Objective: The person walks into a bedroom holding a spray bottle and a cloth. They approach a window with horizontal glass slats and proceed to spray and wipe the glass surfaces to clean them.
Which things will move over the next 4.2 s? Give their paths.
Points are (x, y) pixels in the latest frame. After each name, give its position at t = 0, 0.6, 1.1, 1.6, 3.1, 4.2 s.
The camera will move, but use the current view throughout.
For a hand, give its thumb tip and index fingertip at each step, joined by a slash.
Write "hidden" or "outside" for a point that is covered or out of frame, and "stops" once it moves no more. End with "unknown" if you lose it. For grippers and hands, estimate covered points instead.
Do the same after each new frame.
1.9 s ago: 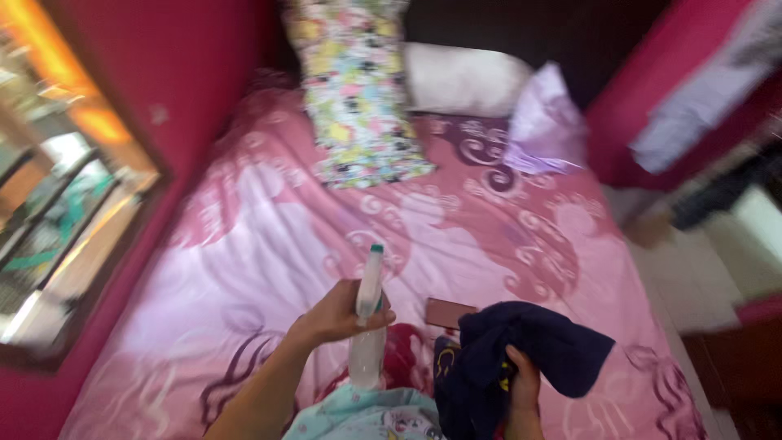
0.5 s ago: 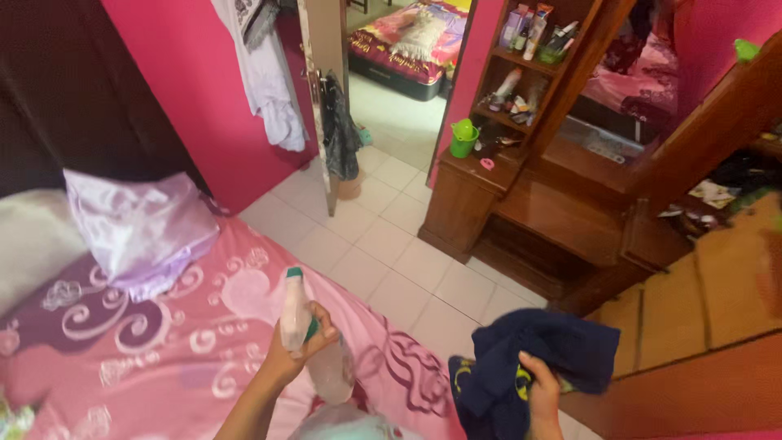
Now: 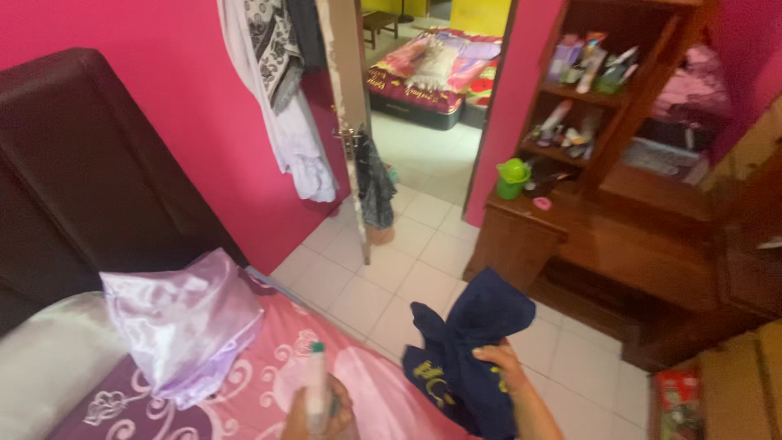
clear spray bottle with green nozzle: (321, 397) (326, 352) (278, 359) (306, 324) (330, 110) (426, 37)
navy cloth with yellow print: (467, 346) (418, 278) (396, 262) (400, 230) (388, 114) (462, 46)
left hand: (354, 385)/(342, 376) (357, 332)/(347, 324) (355, 310)/(340, 305) (321, 302)/(301, 299) (333, 101)/(332, 100) (428, 31)/(433, 30)
right hand: (475, 351)/(467, 336) (422, 278)/(415, 277) (402, 259)/(391, 263) (399, 225)/(393, 233) (388, 108)/(389, 112) (465, 38)/(473, 43)

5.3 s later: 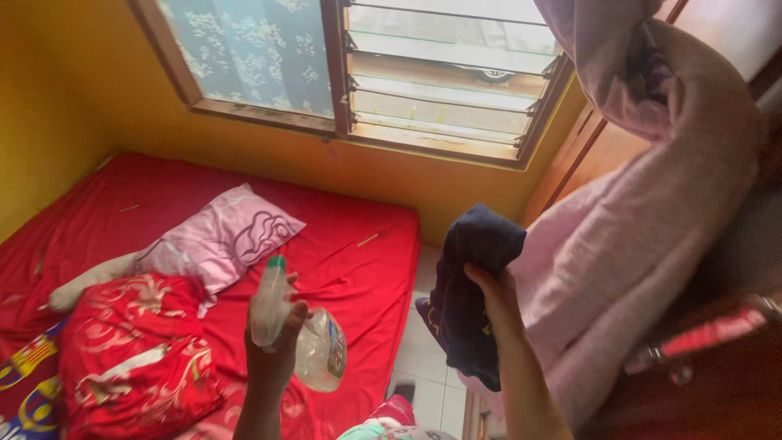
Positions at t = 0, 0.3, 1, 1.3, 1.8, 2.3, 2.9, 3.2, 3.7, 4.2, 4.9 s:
clear spray bottle with green nozzle: (301, 330) (352, 220) (442, 154) (456, 128) (466, 109) (457, 105) (463, 88) (476, 86) (396, 96) (386, 93) (372, 93)
navy cloth with yellow print: (470, 291) (506, 237) (545, 194) (527, 160) (502, 142) (494, 147) (511, 155) (522, 160) (547, 123) (504, 127) (489, 124)
left hand: (301, 303)/(287, 282) (357, 201)/(345, 188) (452, 143)/(445, 136) (467, 118)/(463, 114) (483, 102)/(483, 101) (470, 99)/(472, 98) (490, 73)/(485, 82) (502, 68)/(497, 76) (401, 86)/(401, 83) (393, 79)/(393, 80) (378, 80)/(379, 79)
right hand: (470, 265)/(468, 250) (517, 198)/(520, 188) (555, 175)/(556, 172) (531, 147)/(530, 145) (513, 131)/(505, 128) (504, 137)/(503, 131) (513, 148)/(514, 145) (527, 154)/(531, 149) (541, 101)/(551, 103) (508, 99)/(516, 103) (464, 95)/(469, 99)

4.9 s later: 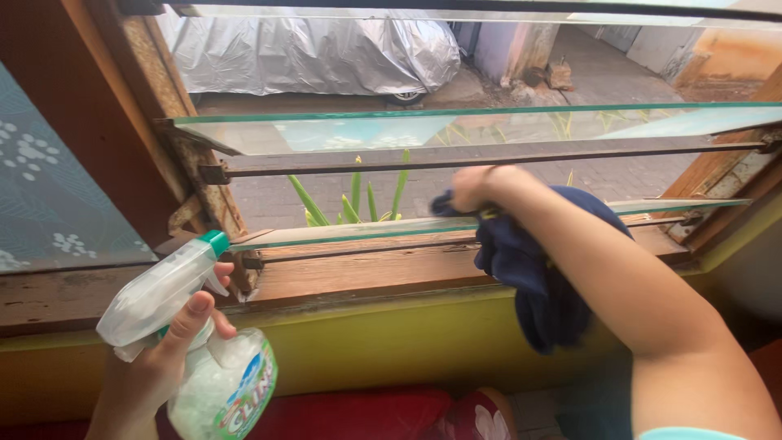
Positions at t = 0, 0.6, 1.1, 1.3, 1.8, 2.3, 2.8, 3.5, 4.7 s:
clear spray bottle with green nozzle: (198, 345) (181, 364) (206, 358) (202, 343) (294, 275) (372, 227) (485, 183) (498, 280) (342, 346)
navy cloth with yellow print: (538, 263) (508, 261) (416, 255) (556, 244) (600, 233) (674, 198) (746, 152) (637, 279) (557, 288)
left hand: (206, 297)/(220, 268) (192, 317)/(207, 284) (205, 315)/(226, 276) (212, 307)/(227, 268) (301, 230)/(308, 204) (383, 170)/(370, 141) (504, 112)/(482, 90) (536, 236)/(511, 240) (359, 275)/(346, 273)
right hand: (459, 203)/(468, 204) (452, 207)/(455, 207) (338, 220)/(321, 215) (485, 195)/(485, 195) (587, 156)/(588, 159) (629, 161)/(591, 151) outside (640, 213)/(639, 219) (560, 231)/(566, 230)

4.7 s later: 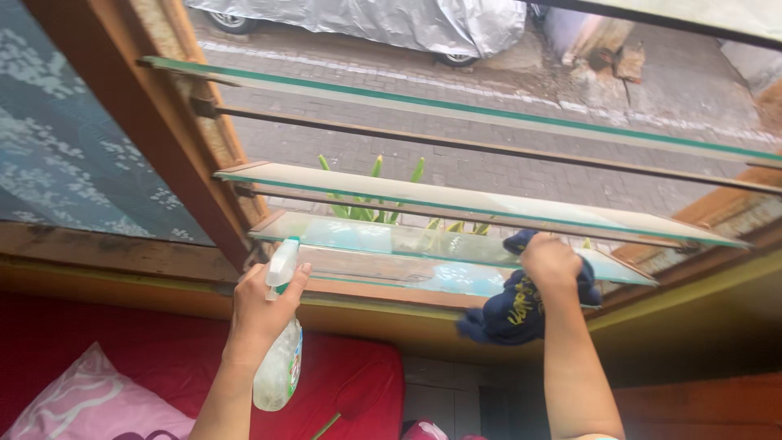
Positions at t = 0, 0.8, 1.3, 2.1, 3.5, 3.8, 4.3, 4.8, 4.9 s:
clear spray bottle with green nozzle: (280, 330) (243, 330) (245, 323) (255, 301) (324, 284) (280, 292) (273, 295) (356, 263) (376, 265)
navy cloth with yellow print: (519, 299) (426, 284) (384, 281) (399, 291) (557, 285) (511, 300) (406, 262) (644, 342) (665, 347)
left hand: (307, 267)/(298, 262) (257, 297)/(252, 279) (254, 295)/(251, 280) (268, 270)/(263, 254) (337, 262)/(331, 244) (296, 266)/(288, 250) (285, 262)/(277, 248) (402, 230)/(396, 214) (429, 226)/(422, 219)
right hand: (536, 245)/(544, 245) (400, 214)/(409, 206) (353, 232)/(348, 224) (354, 229)/(347, 226) (484, 239)/(485, 227) (489, 233)/(491, 228) (343, 261)/(321, 237) (669, 304)/(649, 272) (686, 304)/(670, 274)

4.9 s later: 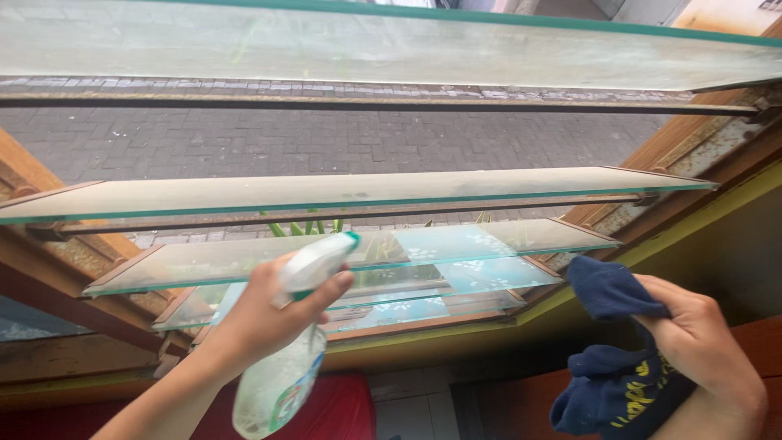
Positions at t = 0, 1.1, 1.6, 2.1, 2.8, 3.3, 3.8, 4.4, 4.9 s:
clear spray bottle with green nozzle: (288, 336) (241, 357) (107, 412) outside (92, 409) (118, 397) (108, 400) outside outside
navy cloth with yellow print: (617, 354) (627, 316) (624, 311) (592, 300) (549, 284) (549, 291) (476, 293) (446, 292) (362, 302)
left hand: (346, 280)/(342, 266) (302, 281)/(296, 282) (156, 319)/(156, 315) (43, 383)/(45, 355) (113, 359)/(107, 328) (134, 354)/(129, 323) (122, 345)/(121, 319) (82, 406)/(82, 372) (66, 436)/(66, 399)
right hand: (631, 307)/(613, 277) (658, 257)/(650, 224) (651, 255)/(633, 229) (588, 234)/(583, 212) (504, 233)/(499, 220) (471, 230)/(466, 226) (345, 285)/(331, 280) (320, 289)/(303, 284) (189, 288)/(177, 284)

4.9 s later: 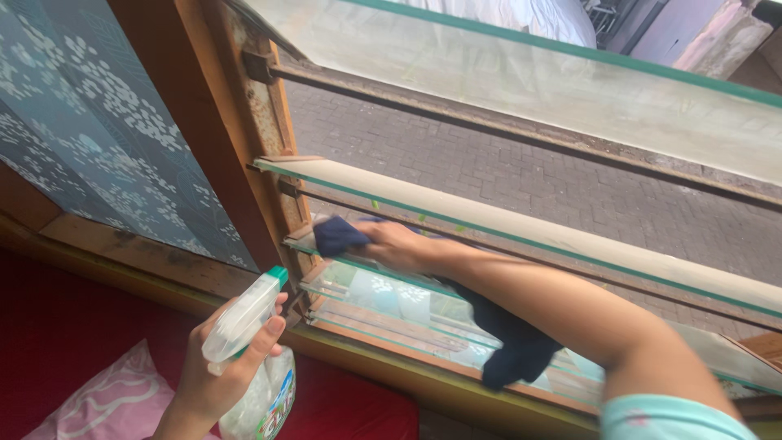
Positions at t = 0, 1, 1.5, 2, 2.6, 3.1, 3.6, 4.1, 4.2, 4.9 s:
clear spray bottle with green nozzle: (253, 361) (273, 328) (456, 285) (623, 309) (520, 281) (380, 267) (247, 258) (209, 305) (187, 318) (178, 371)
navy cloth with yellow print: (489, 315) (545, 301) outside outside outside outside outside (574, 300) (602, 294) (595, 275)
left hand: (280, 321)/(279, 296) (294, 290)/(293, 266) (534, 242)/(518, 238) outside/(733, 290) (633, 229)/(584, 249) (448, 211)/(432, 213) (296, 207)/(295, 201) (237, 265)/(239, 246) (218, 284)/(224, 264) (211, 341)/(218, 303)
right hand: (356, 250)/(345, 244) (433, 295)/(403, 278) outside outside outside outside outside (445, 212)/(432, 205) (482, 213)/(474, 208) (431, 179)/(417, 172)

